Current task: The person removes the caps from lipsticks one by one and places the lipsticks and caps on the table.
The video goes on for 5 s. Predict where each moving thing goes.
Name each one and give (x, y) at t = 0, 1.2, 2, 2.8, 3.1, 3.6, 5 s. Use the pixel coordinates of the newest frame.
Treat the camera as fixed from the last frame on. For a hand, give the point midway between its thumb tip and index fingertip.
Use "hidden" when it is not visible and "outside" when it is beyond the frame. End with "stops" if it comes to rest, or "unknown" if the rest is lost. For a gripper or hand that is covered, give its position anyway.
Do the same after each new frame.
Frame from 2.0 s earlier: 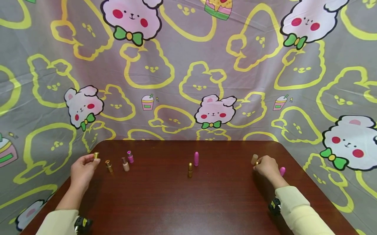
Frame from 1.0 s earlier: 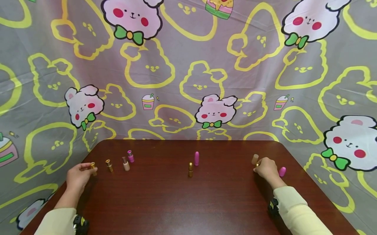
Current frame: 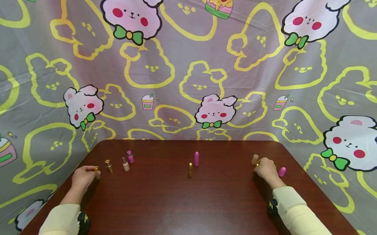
gold lipstick cap: (191, 166) (191, 166) (191, 166) (191, 166) (190, 166) (191, 166) (196, 159)
left hand: (96, 172) (94, 174) (94, 174) (94, 174) (94, 174) (94, 174) (90, 165)
right hand: (258, 171) (250, 161) (209, 161) (191, 167) (190, 168) (188, 169) (193, 162)

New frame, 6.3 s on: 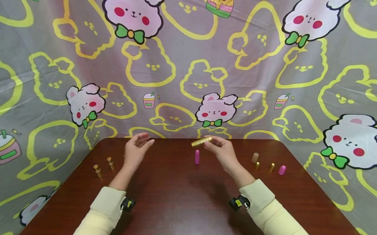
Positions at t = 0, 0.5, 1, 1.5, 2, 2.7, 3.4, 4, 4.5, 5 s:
gold lipstick: (197, 143) (199, 138) (200, 136) (199, 135) (199, 135) (197, 136) (197, 138) (182, 134) (175, 136) (166, 137)
gold lipstick cap: (207, 140) (209, 136) (211, 135) (210, 134) (211, 135) (209, 136) (209, 137) (224, 135) (229, 136) (236, 136)
left hand: (150, 137) (164, 136) (180, 136) (191, 136) (199, 136) (199, 136) (198, 137) (180, 135) (173, 137) (166, 135)
right hand: (204, 141) (207, 136) (209, 134) (209, 134) (209, 134) (206, 136) (208, 136) (222, 135) (228, 136) (234, 136)

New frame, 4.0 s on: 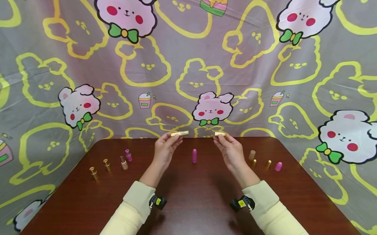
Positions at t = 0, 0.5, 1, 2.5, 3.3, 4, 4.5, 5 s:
gold lipstick: (178, 134) (171, 136) (163, 137) (143, 143) (145, 150) (145, 153) stops
gold lipstick cap: (220, 134) (225, 134) (232, 135) (261, 146) (261, 161) (261, 166) stops
left hand: (177, 135) (169, 137) (163, 135) (144, 143) (146, 151) (144, 154) stops
right hand: (219, 134) (224, 135) (231, 135) (260, 147) (262, 164) (261, 169) (261, 171) (261, 172)

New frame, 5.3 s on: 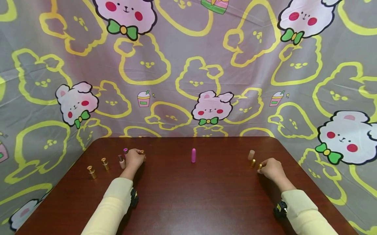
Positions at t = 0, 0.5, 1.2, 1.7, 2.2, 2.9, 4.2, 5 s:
pink lipstick: (194, 159) (194, 159) (194, 159) (194, 159) (194, 159) (193, 159) (197, 154) (198, 144)
pink lipstick cap: (194, 151) (194, 151) (194, 151) (194, 151) (194, 151) (193, 152) (199, 147) (204, 138)
left hand: (142, 156) (143, 157) (143, 157) (142, 157) (142, 158) (142, 157) (143, 155) (145, 141)
right hand: (260, 171) (259, 161) (232, 152) (207, 153) (196, 153) (191, 155) (197, 149) (201, 139)

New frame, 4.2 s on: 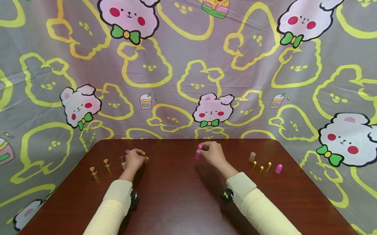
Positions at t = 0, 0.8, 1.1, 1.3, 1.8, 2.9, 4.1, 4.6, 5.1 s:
pink lipstick: (198, 156) (199, 146) (198, 142) (198, 140) (196, 135) (193, 129) (192, 131) (193, 130) (183, 128)
pink lipstick cap: (200, 149) (204, 139) (206, 136) (207, 134) (206, 131) (203, 128) (204, 129) (203, 130) (214, 126)
left hand: (144, 157) (147, 142) (152, 138) (158, 136) (172, 133) (190, 130) (192, 131) (193, 131) (181, 129)
right hand: (198, 151) (202, 141) (204, 136) (204, 134) (205, 129) (204, 126) (203, 128) (202, 128) (213, 124)

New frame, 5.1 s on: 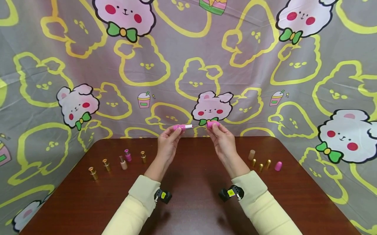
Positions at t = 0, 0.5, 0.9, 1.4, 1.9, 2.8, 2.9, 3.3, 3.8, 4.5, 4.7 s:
pink lipstick: (182, 127) (179, 127) (173, 128) (166, 130) (163, 132) (156, 138) (155, 138) (148, 143) (143, 146) (136, 155) (136, 157)
pink lipstick cap: (213, 125) (212, 126) (217, 126) (222, 128) (231, 131) (246, 138) (247, 139) (249, 143) (254, 150) (257, 162) (260, 164)
left hand: (180, 128) (176, 128) (171, 129) (165, 131) (161, 132) (155, 137) (154, 139) (149, 144) (144, 147) (136, 156) (136, 158)
right hand: (212, 123) (212, 124) (216, 124) (222, 126) (230, 129) (244, 137) (245, 138) (248, 143) (251, 150) (256, 165) (259, 167)

